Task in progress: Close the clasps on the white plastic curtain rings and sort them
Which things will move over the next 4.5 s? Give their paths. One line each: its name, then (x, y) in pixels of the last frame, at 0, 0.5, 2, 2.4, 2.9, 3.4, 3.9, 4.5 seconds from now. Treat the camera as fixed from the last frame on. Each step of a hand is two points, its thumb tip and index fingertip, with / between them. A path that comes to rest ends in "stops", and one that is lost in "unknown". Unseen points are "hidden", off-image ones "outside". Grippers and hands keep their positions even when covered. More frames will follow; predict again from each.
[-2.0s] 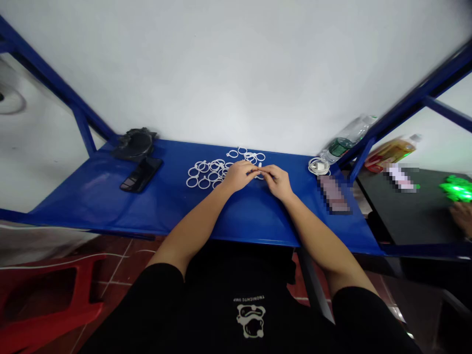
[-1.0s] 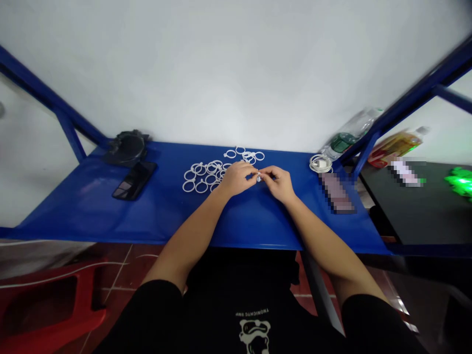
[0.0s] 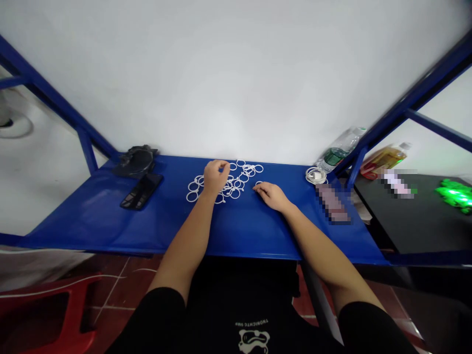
white plastic curtain ring: (259, 185) (259, 183) (253, 183) (245, 177) hidden hidden hidden hidden
white plastic curtain ring: (258, 169) (258, 169) (258, 169) (258, 169) (258, 169) (258, 173) (257, 177) (258, 184)
left hand: (227, 164)/(229, 166) (249, 184)/(242, 185) (248, 183)/(258, 184) (241, 176)/(251, 174) (242, 170)/(246, 168) (246, 173)/(246, 172) (249, 174)/(248, 173) (255, 179)/(254, 178)
right hand: (258, 189)/(253, 190) (259, 192)/(253, 187) (263, 182)/(259, 182) (258, 186)/(253, 182) (257, 189)/(254, 181) (252, 180)/(251, 166) (258, 186)/(257, 180) (261, 185)/(258, 181)

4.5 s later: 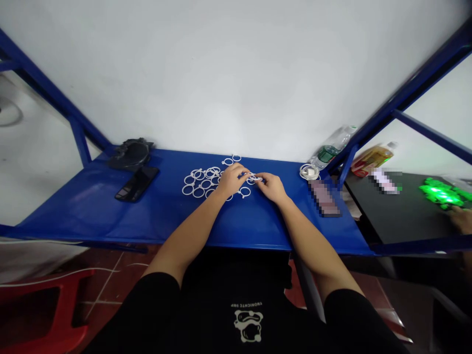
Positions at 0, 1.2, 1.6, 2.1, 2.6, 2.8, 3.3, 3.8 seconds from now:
left hand: (250, 173)/(250, 173) (253, 178)/(256, 178) (253, 175)/(254, 175) (235, 172)/(236, 172) (248, 178)/(248, 177) (253, 180)/(253, 181) (253, 177)/(255, 179) (252, 176)/(252, 179)
right hand: (256, 180)/(253, 176) (255, 178)/(253, 180) (255, 176)/(254, 175) (270, 182)/(259, 176) (258, 180)/(256, 180) stops

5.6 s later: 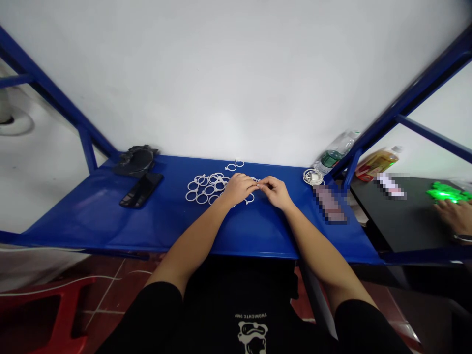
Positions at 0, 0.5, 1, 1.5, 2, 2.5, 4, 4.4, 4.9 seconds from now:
white plastic curtain ring: (257, 184) (256, 183) (249, 178) (234, 179) hidden hidden hidden hidden hidden
white plastic curtain ring: hidden hidden hidden (256, 183) (261, 180) (256, 182) (258, 186) (236, 179) hidden
left hand: (258, 186)/(256, 187) (257, 184)/(256, 184) (246, 176)/(246, 179) (232, 175)/(231, 178) (246, 175)/(244, 174) (253, 178)/(255, 179) (253, 180)/(254, 184) (234, 166)/(231, 175) (252, 182)/(251, 184)
right hand: (258, 184)/(257, 185) (257, 184)/(256, 184) (258, 182)/(259, 167) (251, 185)/(254, 175) (257, 185)/(261, 172) (254, 189)/(253, 176) (259, 177)/(256, 180) (255, 186)/(256, 183) (254, 185)/(256, 185)

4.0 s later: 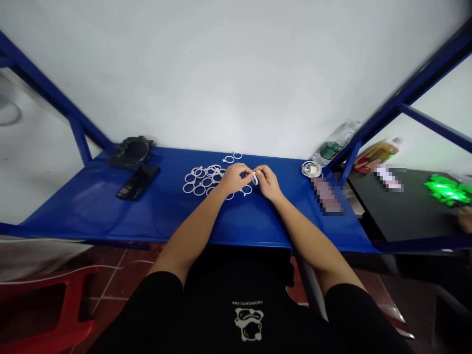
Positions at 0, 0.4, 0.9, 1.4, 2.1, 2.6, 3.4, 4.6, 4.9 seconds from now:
white plastic curtain ring: (229, 159) (229, 159) (229, 159) (229, 159) (229, 159) (229, 159) hidden (249, 160) (256, 169)
white plastic curtain ring: (255, 178) (233, 171) hidden hidden hidden hidden hidden hidden hidden
left hand: (251, 172)/(251, 176) (231, 157)/(228, 167) (249, 174)/(249, 176) (253, 175)/(254, 175) (253, 175)/(252, 176) (238, 169)/(233, 164) (233, 167)/(231, 167) (244, 166)/(248, 166) (253, 176)/(256, 175)
right hand: (257, 169)/(254, 172) (253, 178)/(254, 175) (251, 177)/(254, 178) (255, 172)/(252, 173) (255, 172)/(253, 175) (254, 172)/(252, 171) (251, 165)/(252, 160) (259, 179)/(257, 177) (258, 179)/(257, 178)

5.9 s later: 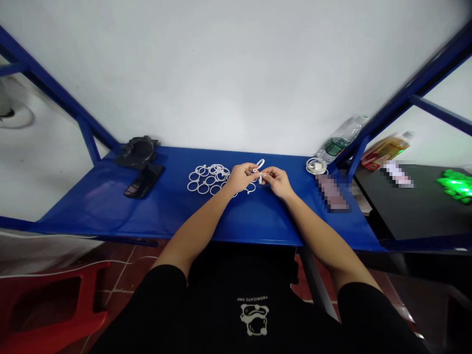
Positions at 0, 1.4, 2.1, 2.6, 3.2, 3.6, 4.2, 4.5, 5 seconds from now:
white plastic curtain ring: (260, 164) (260, 179) (259, 179) hidden hidden hidden hidden hidden hidden
left hand: (259, 174)/(258, 167) (259, 173)/(263, 173) (258, 175)/(259, 166) (230, 157)/(225, 149) (240, 159)/(234, 155) (231, 188)/(228, 161) (247, 182)/(242, 163) (251, 189)/(246, 167) (248, 177)/(242, 163)

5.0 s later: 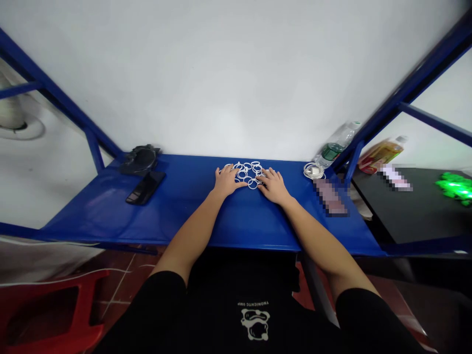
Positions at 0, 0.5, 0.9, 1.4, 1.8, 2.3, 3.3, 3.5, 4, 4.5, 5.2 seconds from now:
white plastic curtain ring: hidden hidden hidden (255, 180) (255, 180) (256, 182) (234, 168) (215, 164) (192, 169) stops
left hand: (246, 182)/(241, 169) (247, 179)/(246, 170) (248, 177)/(248, 171) (251, 177)/(255, 175) (252, 178)/(257, 172) (253, 181)/(258, 177) (230, 169)/(238, 169) (211, 163)/(216, 160) (209, 165)/(211, 162) (220, 167)/(216, 167) (253, 178)/(257, 176)

